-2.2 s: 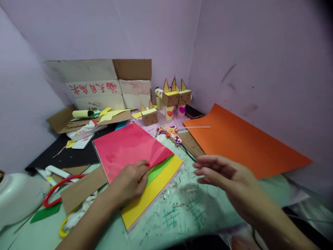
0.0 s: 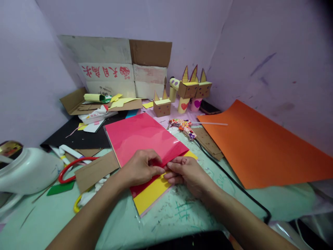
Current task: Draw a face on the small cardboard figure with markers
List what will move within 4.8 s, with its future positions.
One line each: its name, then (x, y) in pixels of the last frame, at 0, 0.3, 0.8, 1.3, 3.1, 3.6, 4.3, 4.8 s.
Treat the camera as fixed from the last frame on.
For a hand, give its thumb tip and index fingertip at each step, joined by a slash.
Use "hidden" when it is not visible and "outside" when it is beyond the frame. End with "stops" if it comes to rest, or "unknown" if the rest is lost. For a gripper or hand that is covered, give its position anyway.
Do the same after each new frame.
red paper sheet: (156, 174) (156, 174) (155, 175) (155, 175) hidden hidden (236, 132) (236, 132)
left hand: (162, 169)/(161, 168) (161, 169)/(161, 168) (160, 170)/(161, 168) (161, 170)/(161, 168) (120, 127)/(113, 129) (118, 127)/(113, 127) (149, 208)/(153, 208) (142, 204)/(151, 212)

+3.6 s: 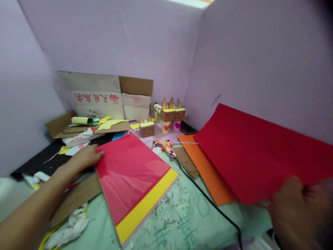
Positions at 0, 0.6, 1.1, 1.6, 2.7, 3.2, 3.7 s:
plastic pack of colored paper: (133, 177) (132, 174) (133, 173) (114, 167) (110, 128) (103, 113) (126, 189)
left hand: (104, 151)/(99, 150) (126, 239)/(131, 239) (117, 233)/(126, 242) (109, 225)/(104, 212) unknown

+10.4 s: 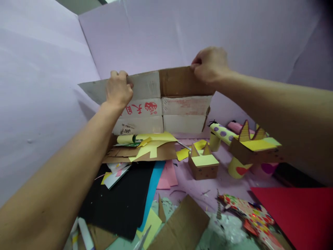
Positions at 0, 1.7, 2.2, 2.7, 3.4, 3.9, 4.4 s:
flattened white box with red lettering: (153, 103) (162, 115) (167, 106) (160, 105) (161, 113) stops
large brown cardboard sheet with flap: (140, 153) (140, 153) (140, 153) (140, 153) (140, 153) (140, 153) (134, 149)
left hand: (131, 83)/(127, 76) (140, 84)/(140, 83) (131, 120)/(137, 121) (143, 134)/(139, 132) (136, 150)/(137, 140) (138, 173)/(139, 171) (136, 146)/(138, 148)
right hand: (194, 65)/(193, 66) (184, 82)/(185, 79) (173, 80)/(175, 77) (167, 80)/(169, 83) (169, 95)/(166, 93) (163, 98)/(159, 92) (161, 93)/(165, 88)

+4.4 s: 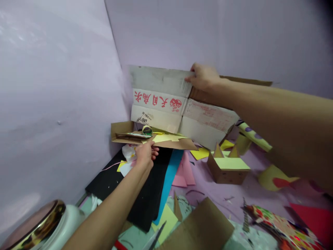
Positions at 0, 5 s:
flattened white box with red lettering: (181, 103) (181, 113)
pale yellow paper sheet: (166, 138) (137, 182)
left hand: (152, 136)/(153, 139) (170, 162)/(161, 168)

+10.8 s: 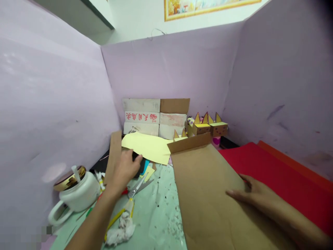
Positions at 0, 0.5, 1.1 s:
large brown cardboard sheet with flap: (219, 198) (226, 206) (238, 218)
left hand: (141, 155)/(136, 153) (138, 191)/(145, 180) (152, 158)/(157, 158)

